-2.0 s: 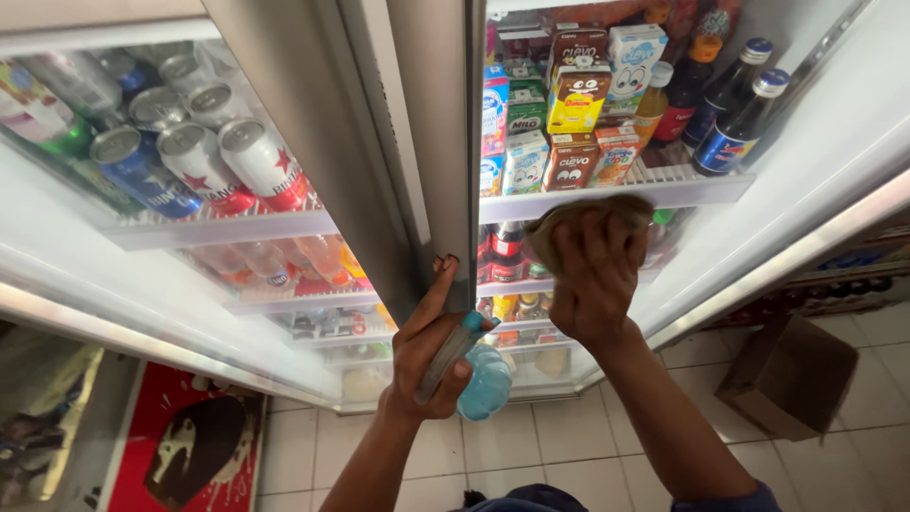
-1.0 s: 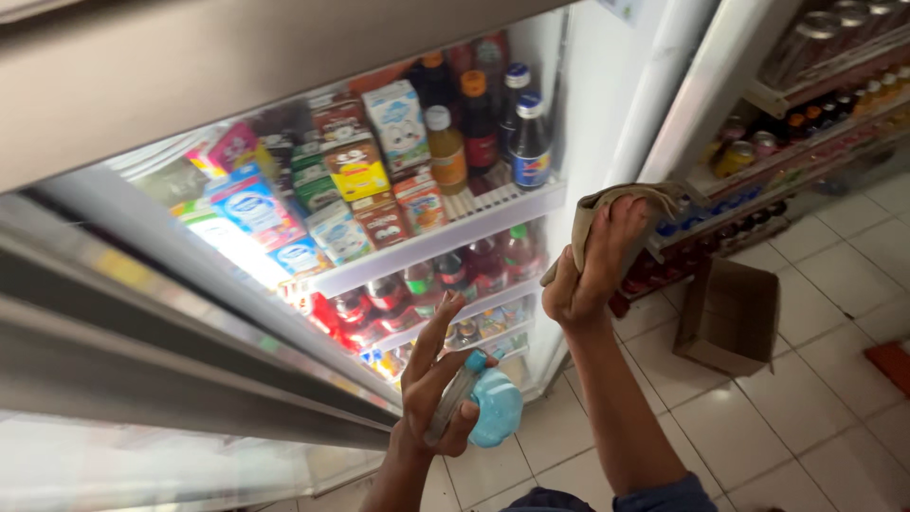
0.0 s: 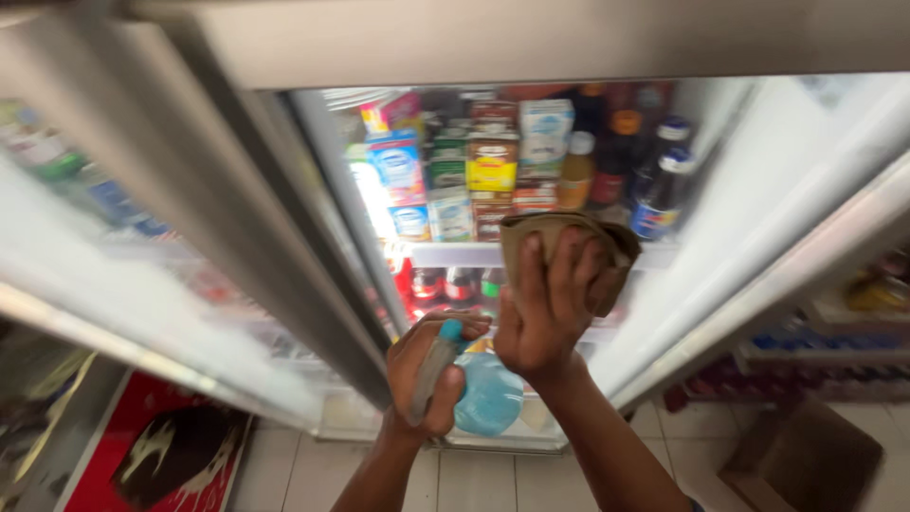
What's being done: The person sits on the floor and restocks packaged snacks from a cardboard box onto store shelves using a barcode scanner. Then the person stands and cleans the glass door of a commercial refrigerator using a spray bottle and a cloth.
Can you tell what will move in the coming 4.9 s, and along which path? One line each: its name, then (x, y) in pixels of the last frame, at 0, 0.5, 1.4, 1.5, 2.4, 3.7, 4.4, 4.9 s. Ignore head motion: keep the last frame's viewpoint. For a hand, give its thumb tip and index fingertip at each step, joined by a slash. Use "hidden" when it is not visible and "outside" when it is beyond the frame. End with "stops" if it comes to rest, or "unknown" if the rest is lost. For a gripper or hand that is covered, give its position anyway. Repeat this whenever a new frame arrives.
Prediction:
blue spray bottle: (475, 384) (362, 409) (375, 422) (382, 421) (431, 425) (470, 412) (384, 424) (394, 417)
olive-brown cloth: (572, 252) (427, 290) (435, 280) (432, 282) (453, 324) (575, 270) (455, 287) (458, 329)
left hand: (457, 369)/(467, 331) (331, 388)/(359, 357) (361, 391)/(380, 368) (361, 393)/(383, 369) (428, 420)/(439, 387) (447, 407)/(475, 370) (361, 410)/(391, 372) (376, 400)/(397, 370)
right hand: (512, 288)/(535, 237) (391, 317)/(365, 288) (428, 309)/(410, 284) (404, 307)/(389, 281) (438, 345)/(413, 326) (513, 298)/(534, 255) (437, 315)/(418, 284) (435, 352)/(403, 331)

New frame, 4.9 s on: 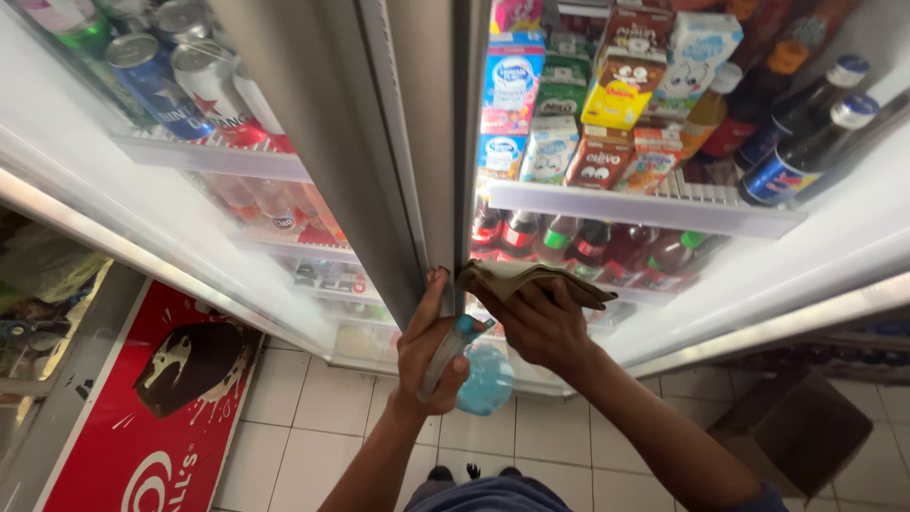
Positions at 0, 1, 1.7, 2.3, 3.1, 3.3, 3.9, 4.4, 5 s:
blue spray bottle: (476, 371) (578, 389) (687, 404) (483, 389) (430, 385) (428, 383) (430, 389) (531, 409) (615, 423)
olive-brown cloth: (537, 282) (645, 293) (862, 298) (533, 251) (527, 272) (514, 309) (510, 294) (601, 329) (755, 386)
left hand: (462, 353)/(474, 321) (588, 388)/(585, 355) (707, 407)/(703, 373) (466, 392)/(474, 348) (426, 374)/(450, 345) (431, 371)/(452, 344) (424, 377)/(443, 354) (541, 393)/(548, 375) (632, 410)/(641, 394)
right hand: (507, 303)/(477, 278) (610, 314)/(613, 291) (809, 320)/(888, 299) (488, 280)/(497, 241) (487, 292)/(490, 265) (491, 319)/(482, 303) (471, 303)/(473, 282) (576, 338)/(580, 322) (751, 410)/(782, 390)

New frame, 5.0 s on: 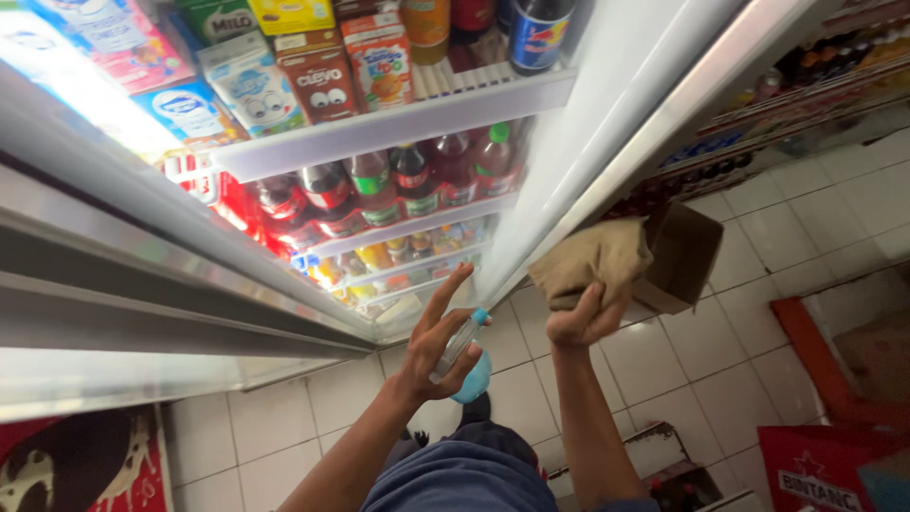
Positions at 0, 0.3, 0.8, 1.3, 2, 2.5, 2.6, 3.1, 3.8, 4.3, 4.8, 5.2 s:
blue spray bottle: (468, 363) (502, 352) (403, 374) (279, 425) (264, 429) (280, 421) (277, 423) (353, 405) (461, 362) (445, 367) (423, 354) (431, 354)
olive-brown cloth: (593, 260) (624, 207) (523, 213) (335, 270) (340, 276) (365, 297) (338, 300) (372, 299) (550, 280) (522, 285) (517, 261) (515, 279)
left hand: (478, 343)/(485, 321) (520, 333)/(524, 309) (408, 365)/(413, 330) (254, 427)/(273, 378) (248, 411)/(276, 372) (269, 403)/(291, 371) (258, 411)/(283, 375) (342, 394)/(353, 363) (482, 322)/(480, 312) (465, 323)/(457, 321) (417, 323)/(423, 309) (427, 327)/(431, 312)
right hand: (596, 284)/(615, 254) (573, 239)/(608, 208) (473, 248)/(504, 216) (315, 301)/(287, 289) (318, 302)/(288, 294) (371, 328)/(354, 314) (339, 324)/(317, 314) (381, 320)/(359, 314) (552, 289)/(560, 262) (532, 282)/(547, 270) (483, 266)/(525, 249) (518, 278)/(537, 269)

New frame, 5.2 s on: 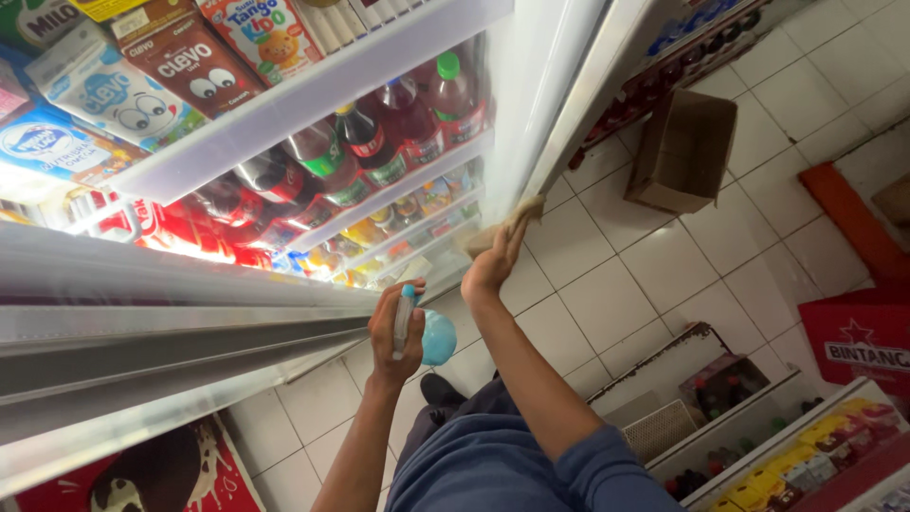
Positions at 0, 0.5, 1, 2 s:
blue spray bottle: (428, 333) (454, 324) (452, 330) (343, 424)
olive-brown cloth: (506, 228) (526, 191) (498, 201) (374, 292)
left hand: (417, 306)/(418, 289) (447, 301)/(443, 279) (439, 311)/(429, 287) (315, 398)/(287, 364)
right hand: (507, 227)/(528, 210) (485, 214)/(511, 180) (460, 234)/(503, 194) (386, 300)/(346, 306)

